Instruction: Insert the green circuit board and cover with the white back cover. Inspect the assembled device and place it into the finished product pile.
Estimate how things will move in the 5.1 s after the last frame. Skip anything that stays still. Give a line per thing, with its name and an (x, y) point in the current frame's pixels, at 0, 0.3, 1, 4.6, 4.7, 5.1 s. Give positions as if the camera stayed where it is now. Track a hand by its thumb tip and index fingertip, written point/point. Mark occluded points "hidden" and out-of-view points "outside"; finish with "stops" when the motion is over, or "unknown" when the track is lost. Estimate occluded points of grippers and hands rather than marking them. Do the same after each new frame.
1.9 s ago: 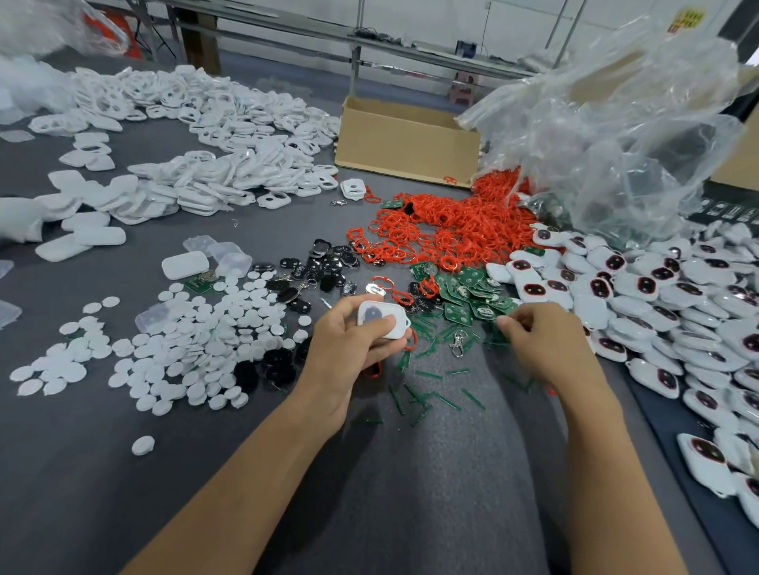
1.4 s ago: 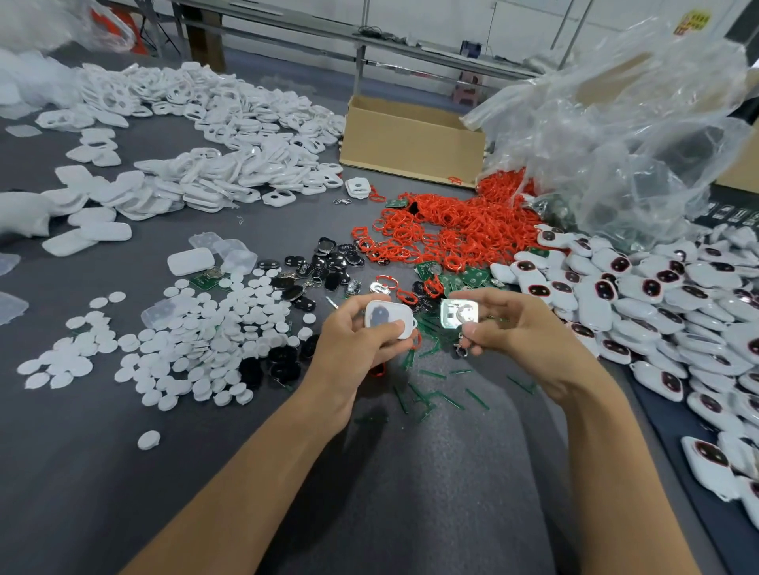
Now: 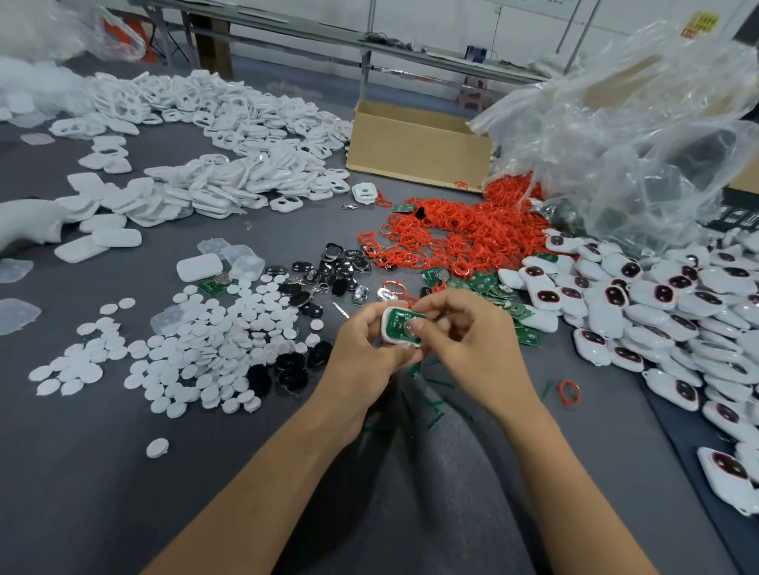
green circuit board: (403, 326) (400, 327) (400, 327) hidden (391, 327) (387, 324)
white back cover: (199, 267) (199, 267) (199, 267) (424, 300) (418, 314) (416, 325)
right hand: (414, 325)/(411, 313) (408, 335)/(408, 320) (411, 332)/(411, 318) (432, 318)/(424, 284) (418, 331)/(420, 290) (410, 341)/(414, 311)

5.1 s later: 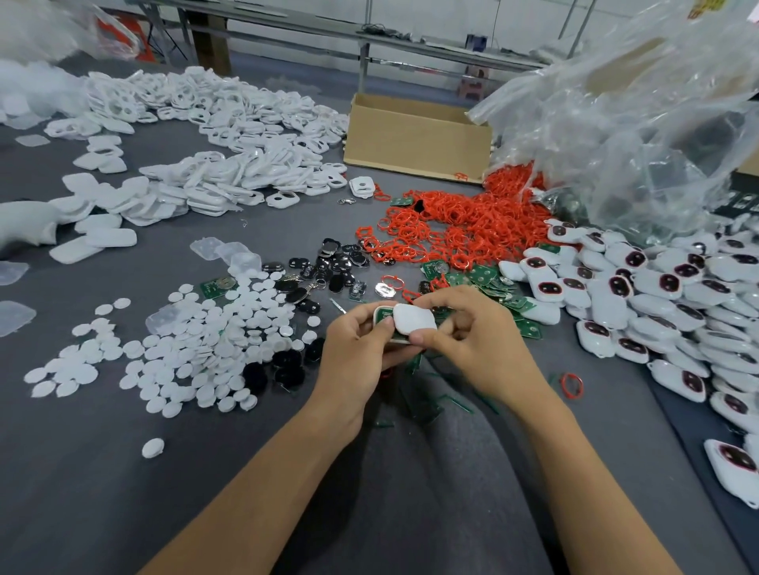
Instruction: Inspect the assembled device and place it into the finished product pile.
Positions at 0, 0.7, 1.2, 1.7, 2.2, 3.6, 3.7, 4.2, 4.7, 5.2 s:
white device front shell with red-rimmed black button: (391, 326) (398, 323) (395, 325) (395, 328) (401, 334) (416, 321) (413, 322) (416, 322) (424, 330) (424, 333)
green circuit board: (385, 319) (397, 322) (394, 322) hidden hidden hidden hidden hidden hidden (439, 307)
white back cover: (414, 319) (428, 291) (416, 303) (399, 321) (403, 329) (416, 318) (413, 318) (416, 317) (428, 309) (441, 308)
left hand: (394, 322)/(404, 311) (390, 323)/(404, 312) (388, 319)/(405, 308) (370, 299)/(401, 307) (388, 311)/(413, 316) (410, 319)/(413, 295) (405, 316)/(405, 294) (432, 331)/(419, 303) (423, 338)/(421, 309) (419, 337)/(419, 314)
right hand: (409, 336)/(412, 305) (425, 309)/(427, 278) (416, 321)/(410, 285) (399, 336)/(392, 300) (398, 349)/(395, 312) (425, 311)/(415, 302) (418, 316)/(414, 296) (420, 334)/(417, 315) (438, 316)/(427, 304) (447, 302)/(427, 311)

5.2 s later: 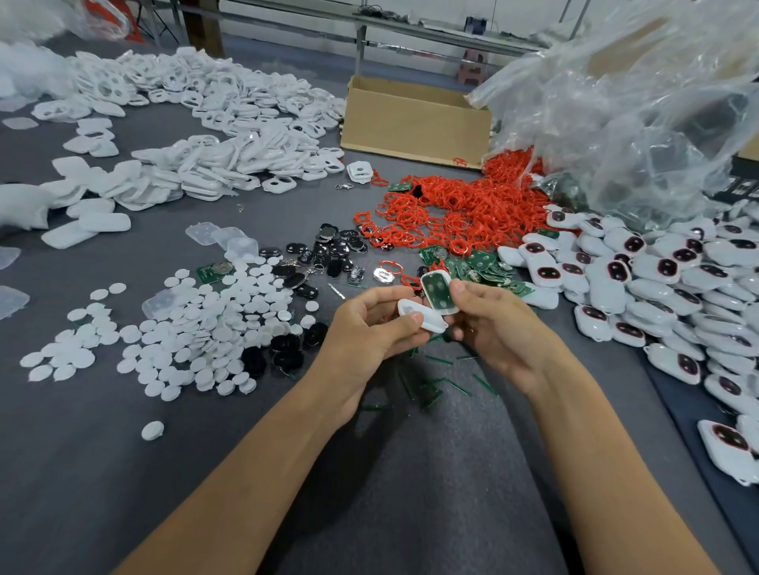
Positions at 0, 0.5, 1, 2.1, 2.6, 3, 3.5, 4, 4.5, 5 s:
green circuit board: (438, 290) (451, 280) (426, 300) (423, 311) (425, 317) (421, 316) (415, 315) (410, 315) stops
white back cover: (440, 292) (453, 282) (432, 294) (458, 316) (460, 318) stops
left hand: (417, 320)/(417, 298) (416, 319)/(420, 299) (416, 321)/(422, 300) (419, 324)/(422, 299) (423, 338)/(422, 295) (419, 330)/(420, 295) (410, 329)/(413, 295) (412, 328)/(415, 297) (407, 323)/(416, 298) (407, 323)/(416, 299)
right hand: (445, 285)/(426, 295) (464, 273)/(433, 277) (434, 297)/(415, 290) (419, 328)/(420, 303) (421, 342)/(428, 309) (423, 339)/(425, 307) (420, 325)/(421, 305) stops

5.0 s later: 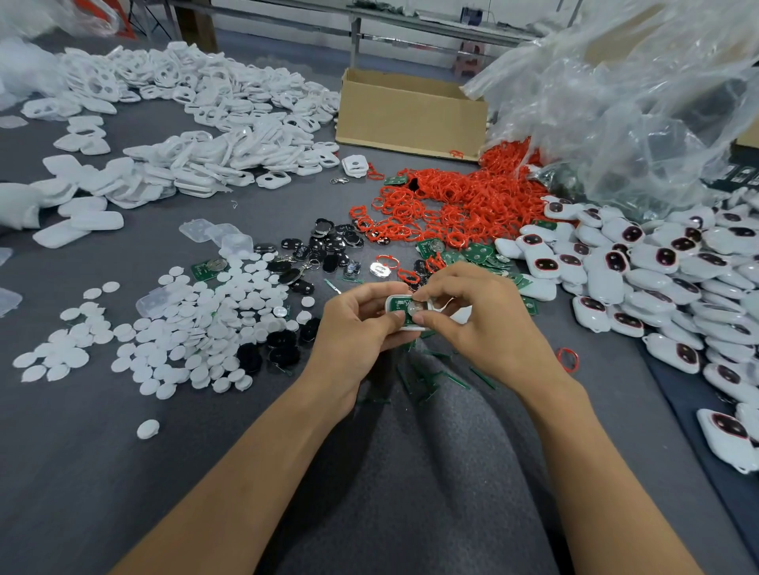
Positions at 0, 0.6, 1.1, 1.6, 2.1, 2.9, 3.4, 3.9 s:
white back cover: (459, 314) (454, 312) (447, 284) (414, 307) (404, 314) (399, 307) (400, 311) (399, 315)
left hand: (403, 316)/(412, 293) (397, 316)/(407, 292) (409, 323)/(405, 292) (414, 333)/(412, 290) (391, 293)/(409, 304) (373, 290)/(404, 290) (384, 289)/(405, 294) (388, 298)/(401, 292)
right hand: (414, 313)/(412, 298) (457, 296)/(454, 275) (440, 302)/(440, 267) (408, 324)/(401, 278) (400, 333)/(399, 272) (399, 324)/(398, 278) (402, 328)/(400, 289) (399, 333)/(394, 286)

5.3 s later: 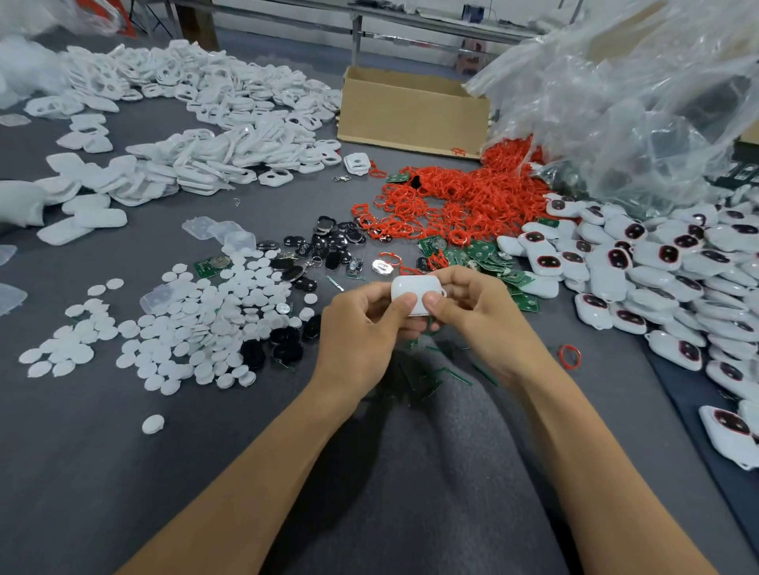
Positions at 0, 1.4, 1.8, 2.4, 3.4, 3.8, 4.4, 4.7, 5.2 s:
white device front shell with red-rimmed black button: (416, 298) (411, 290) (412, 294) (415, 289) (419, 294) (400, 283) (400, 305) (410, 286) (396, 298)
white back cover: (416, 294) (414, 290) (414, 295) (417, 290) hidden hidden (403, 305) (414, 287) (399, 298)
left hand: (410, 295)/(419, 290) (405, 273)/(405, 258) (328, 241)/(358, 238) (324, 242)/(360, 245) (405, 285)/(413, 265) (372, 273)/(378, 292) (316, 252)/(353, 269) stops
right hand: (423, 297)/(415, 287) (397, 311)/(400, 273) (388, 306)/(400, 255) (391, 308)/(411, 279) (408, 309)/(391, 300) (398, 302)/(401, 258) (380, 312)/(390, 297) (387, 298)/(396, 274) (374, 311)/(383, 302)

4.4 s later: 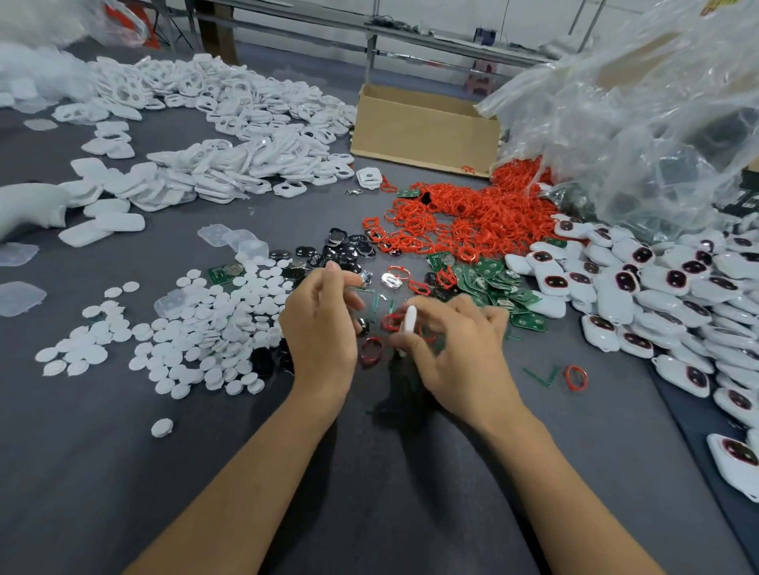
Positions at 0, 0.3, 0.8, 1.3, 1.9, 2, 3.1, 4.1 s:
white device front shell with red-rimmed black button: (409, 320) (420, 302) (406, 314) (398, 321) (429, 292) (429, 293) (417, 301) (429, 316)
white back cover: (412, 320) (424, 304) (409, 314) (401, 321) hidden hidden hidden hidden
left hand: (328, 265)/(364, 283) (334, 264)/(368, 285) (331, 265)/(366, 285) (335, 264)/(370, 287) (409, 305)/(415, 272) (412, 306)/(416, 269) (377, 299)/(403, 281) (409, 311)/(424, 291)
right hand: (390, 327)/(399, 312) (397, 313)/(407, 290) (384, 325)/(392, 316) (387, 327)/(390, 327) (432, 300)/(423, 282) (433, 299)/(431, 271) (419, 314)/(426, 283) (432, 323)/(419, 306)

